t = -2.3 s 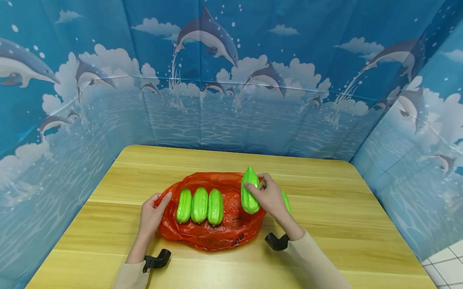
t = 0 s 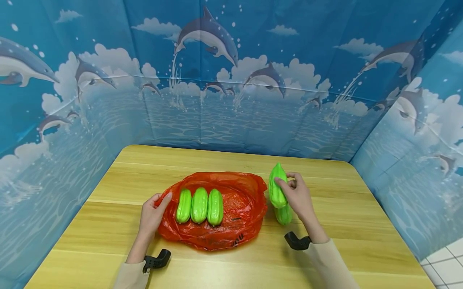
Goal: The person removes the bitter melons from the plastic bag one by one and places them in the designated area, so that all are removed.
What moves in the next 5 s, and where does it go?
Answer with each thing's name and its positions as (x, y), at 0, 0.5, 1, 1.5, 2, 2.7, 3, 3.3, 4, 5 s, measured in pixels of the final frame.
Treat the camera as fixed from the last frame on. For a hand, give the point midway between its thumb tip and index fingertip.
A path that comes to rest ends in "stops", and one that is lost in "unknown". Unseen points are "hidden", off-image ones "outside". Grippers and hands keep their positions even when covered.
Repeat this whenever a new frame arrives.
green bitter melon with pointed tip: (278, 186) (282, 187) (285, 188) (288, 191) (291, 193) (295, 195) (296, 196) (297, 197) (296, 200) (298, 202)
right hand: (287, 177) (291, 177) (294, 179) (297, 180) (300, 183) (304, 186) (305, 187) (305, 187) (305, 190) (304, 194)

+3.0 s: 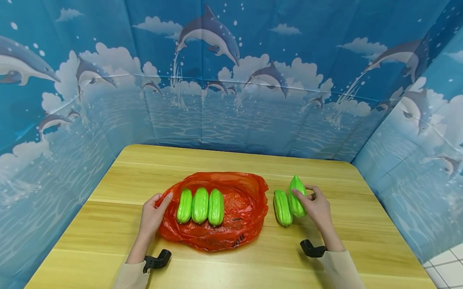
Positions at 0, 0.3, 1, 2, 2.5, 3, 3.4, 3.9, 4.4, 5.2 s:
green bitter melon with pointed tip: (297, 197) (298, 197) (298, 200) (299, 203) (298, 204) stops
right hand: (307, 187) (307, 188) (306, 191) (306, 194) (304, 195) (304, 197) (304, 198) (305, 200) stops

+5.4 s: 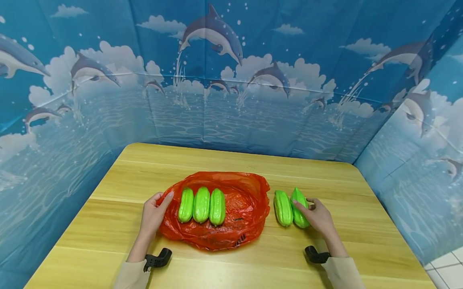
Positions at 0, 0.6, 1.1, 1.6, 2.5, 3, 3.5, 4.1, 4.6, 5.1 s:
right hand: (309, 201) (311, 194) (310, 189) (308, 185) (295, 184) (287, 186) (276, 190) (268, 192) (261, 190) (254, 186)

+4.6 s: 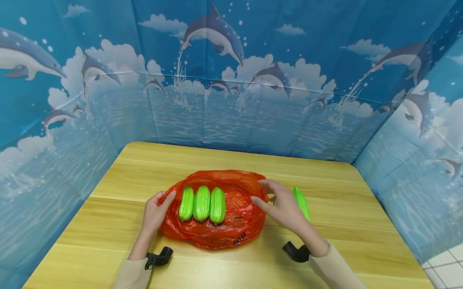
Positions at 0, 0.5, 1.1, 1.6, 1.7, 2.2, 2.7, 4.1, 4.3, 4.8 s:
right hand: (261, 189) (255, 185) (247, 182) (241, 183) (239, 184) (233, 187) (230, 190) (222, 196) stops

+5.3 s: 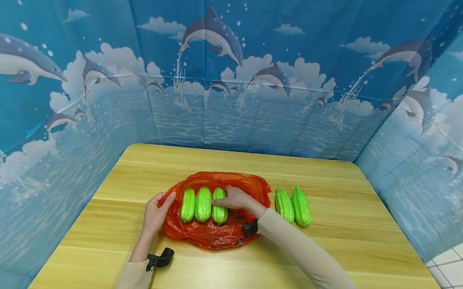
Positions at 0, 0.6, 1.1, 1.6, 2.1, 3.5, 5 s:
green bitter melon: (220, 206) (221, 205) (222, 204) (222, 203) (222, 201) (226, 194) (234, 188)
right hand: (225, 198) (226, 198) (227, 196) (227, 195) (228, 191) (231, 185) (237, 177)

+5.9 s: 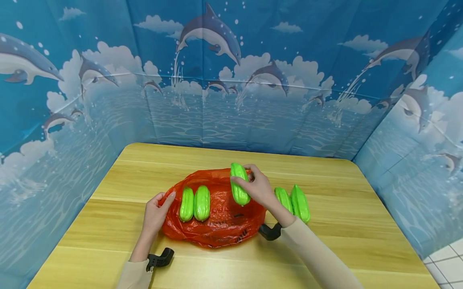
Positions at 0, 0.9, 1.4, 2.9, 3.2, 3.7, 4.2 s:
green bitter melon: (240, 184) (250, 183) (257, 182) (279, 181) (283, 182) (291, 184) (297, 186)
right hand: (244, 173) (256, 172) (262, 171) (286, 173) (290, 173) (297, 175) (305, 176)

